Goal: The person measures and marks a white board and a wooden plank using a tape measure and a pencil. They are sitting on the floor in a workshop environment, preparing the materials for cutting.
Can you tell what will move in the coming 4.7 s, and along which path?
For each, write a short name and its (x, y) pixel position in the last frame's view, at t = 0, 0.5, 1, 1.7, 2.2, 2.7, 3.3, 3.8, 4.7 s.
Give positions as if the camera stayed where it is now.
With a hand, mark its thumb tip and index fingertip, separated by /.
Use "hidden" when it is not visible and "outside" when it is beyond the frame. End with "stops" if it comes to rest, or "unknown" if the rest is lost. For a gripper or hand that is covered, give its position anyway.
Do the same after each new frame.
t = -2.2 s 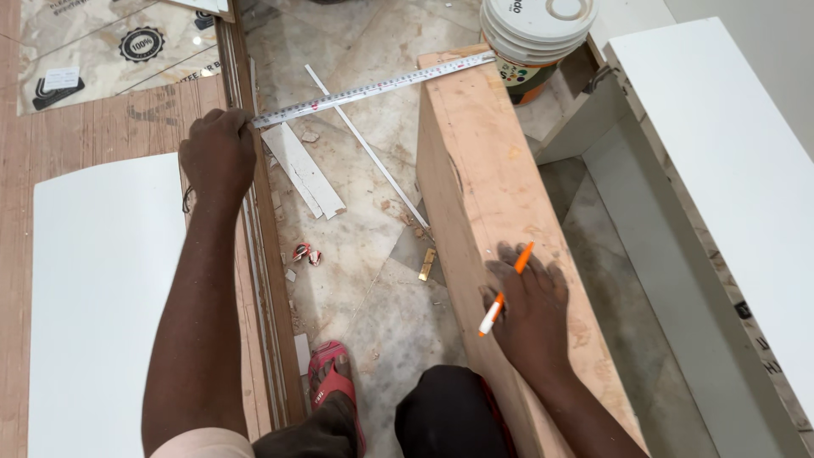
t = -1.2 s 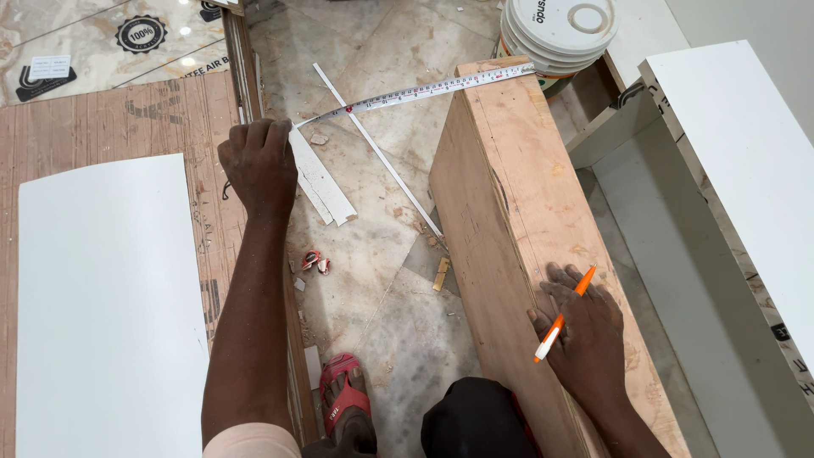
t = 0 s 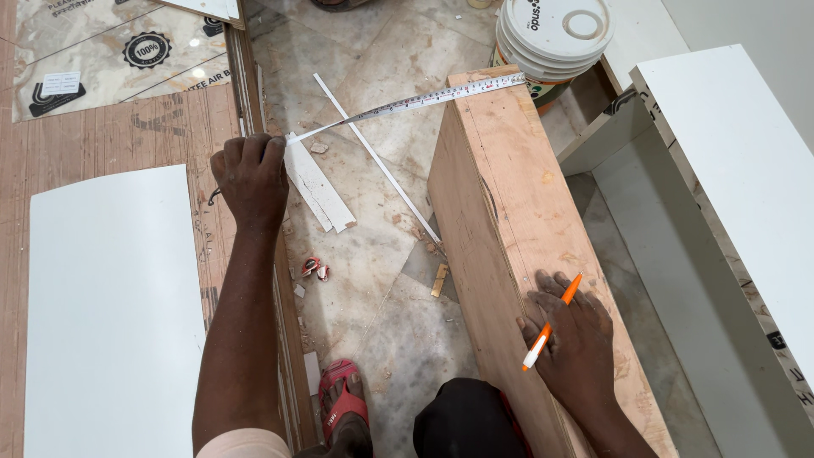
blue tape measure with white blade: (394, 108) (395, 108) (395, 107) (401, 102) (440, 98) (446, 97) stops
orange and white pencil: (553, 322) (554, 324) (552, 208) (530, 96) (531, 102) (529, 104) (528, 106) stops
left hand: (276, 149)/(280, 142) (276, 150)/(280, 143) (277, 147)/(279, 142) (284, 143)/(286, 139) (364, 126)/(366, 113) (376, 126)/(379, 115) stops
right hand: (524, 325)/(536, 298) (524, 327)/(536, 300) (529, 225)/(542, 192) (517, 100)/(520, 82) (518, 101)/(519, 86) (516, 107)/(520, 89) (516, 110)/(521, 89) (520, 113)/(522, 94) (523, 116)/(522, 98)

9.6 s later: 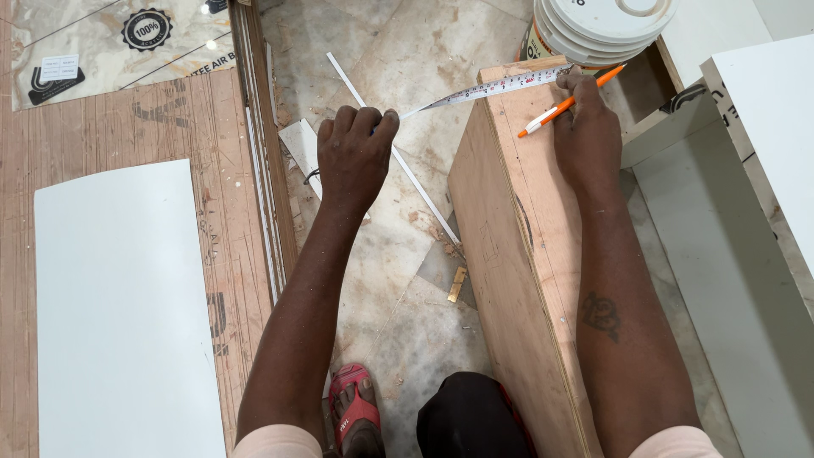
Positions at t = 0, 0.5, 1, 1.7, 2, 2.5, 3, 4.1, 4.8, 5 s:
blue tape measure with white blade: (478, 92) (478, 93) (479, 91) (478, 90) (477, 90) (482, 99) (486, 340) outside stops
orange and white pencil: (571, 102) (570, 101) (571, 99) (570, 98) (570, 97) (602, 80) (653, 222) outside outside outside
left hand: (384, 127)/(389, 115) (386, 127)/(390, 115) (388, 127)/(391, 118) (386, 129)/(392, 116) (387, 129)/(392, 115) (392, 135)/(395, 128) (402, 356)/(403, 347) outside outside outside
right hand: (563, 111)/(566, 83) (562, 112)/(565, 84) (564, 109)/(566, 81) (564, 108)/(566, 80) (564, 106)/(567, 75) (596, 85)/(596, 65) (640, 213)/(640, 205) outside outside outside

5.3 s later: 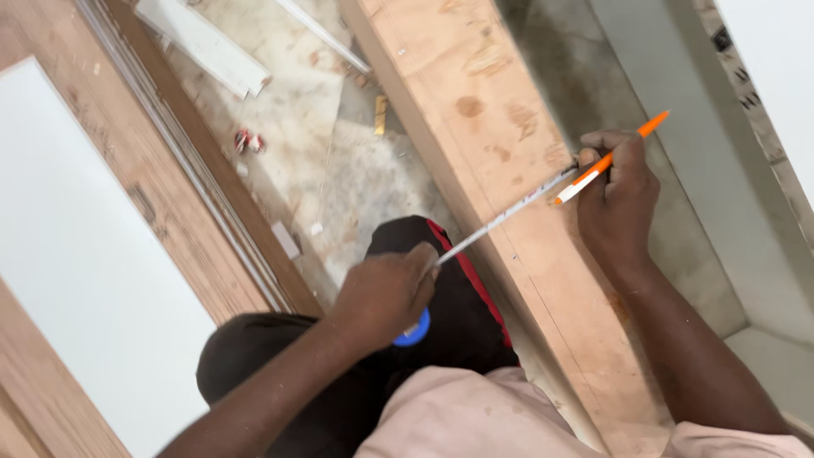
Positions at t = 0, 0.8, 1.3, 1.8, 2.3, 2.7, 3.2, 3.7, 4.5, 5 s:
blue tape measure with white blade: (412, 326) (694, 434) outside outside outside outside stops
orange and white pencil: (610, 158) (806, 341) outside outside outside outside outside stops
left hand: (435, 272)/(425, 268) (754, 399)/(739, 392) outside outside outside outside outside outside outside outside
right hand: (590, 149)/(595, 144) outside outside outside outside outside outside stops

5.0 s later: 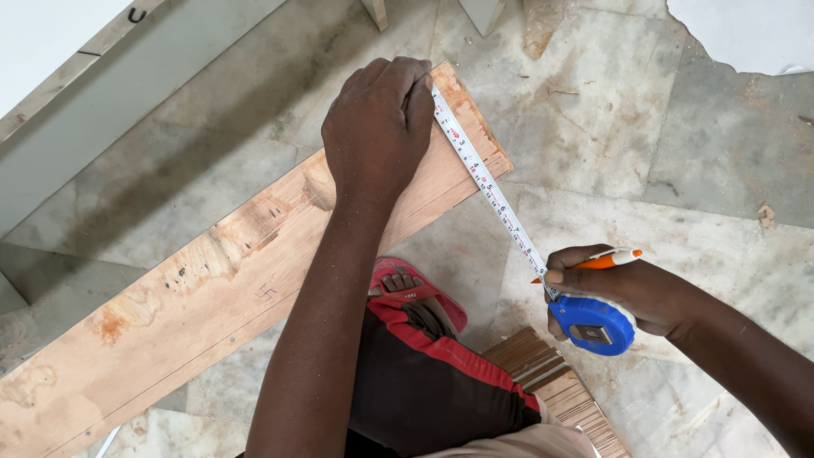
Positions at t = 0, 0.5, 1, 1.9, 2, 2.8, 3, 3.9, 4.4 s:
blue tape measure with white blade: (591, 324) (594, 322) (600, 320) (605, 317) (605, 317) (602, 319) (606, 319) (369, 409) outside
orange and white pencil: (593, 265) (592, 262) (597, 259) (600, 256) (600, 257) (598, 258) (602, 258) (385, 355) outside
left hand: (424, 81)/(423, 77) (424, 79)/(420, 77) (416, 75)/(412, 69) (426, 87)/(430, 57) (425, 87)/(431, 59) (428, 89)/(434, 64) (431, 89)/(436, 64) (314, 413)/(287, 333) outside
right hand: (549, 272)/(550, 297) (551, 270)/(549, 291) (556, 269)/(556, 290) (559, 266)/(557, 285) (559, 265)/(557, 286) (559, 269)/(556, 288) (563, 269)/(559, 286) (334, 358)/(338, 338) outside

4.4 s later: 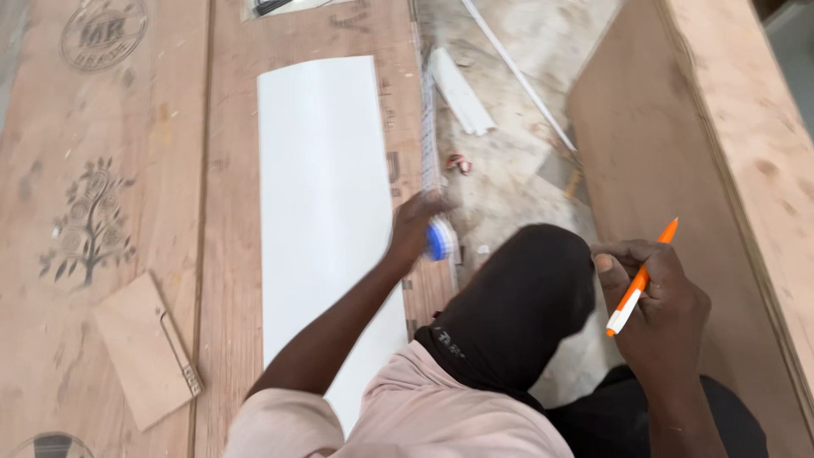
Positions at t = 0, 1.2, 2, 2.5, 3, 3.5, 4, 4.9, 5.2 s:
blue tape measure with white blade: (440, 238) (317, 325) (251, 418) outside outside outside outside (234, 393) (255, 376)
orange and white pencil: (642, 277) (335, 247) (322, 281) (314, 316) (310, 318) (297, 310) (265, 289) (302, 295) (322, 386)
left hand: (433, 201)/(452, 215) (303, 297)/(316, 309) (233, 383)/(251, 397) (212, 457)/outside (238, 449)/outside (233, 438)/outside (200, 426)/(223, 441) (210, 364)/(236, 377) (229, 348)/(257, 361)
right hand: (596, 255)/(617, 254) (331, 255)/(325, 243) (321, 292)/(312, 280) (325, 316)/(307, 314) (327, 333)/(299, 314) (318, 328)/(281, 302) (289, 303)/(251, 286) (304, 317)/(285, 285) (309, 390)/(317, 366)

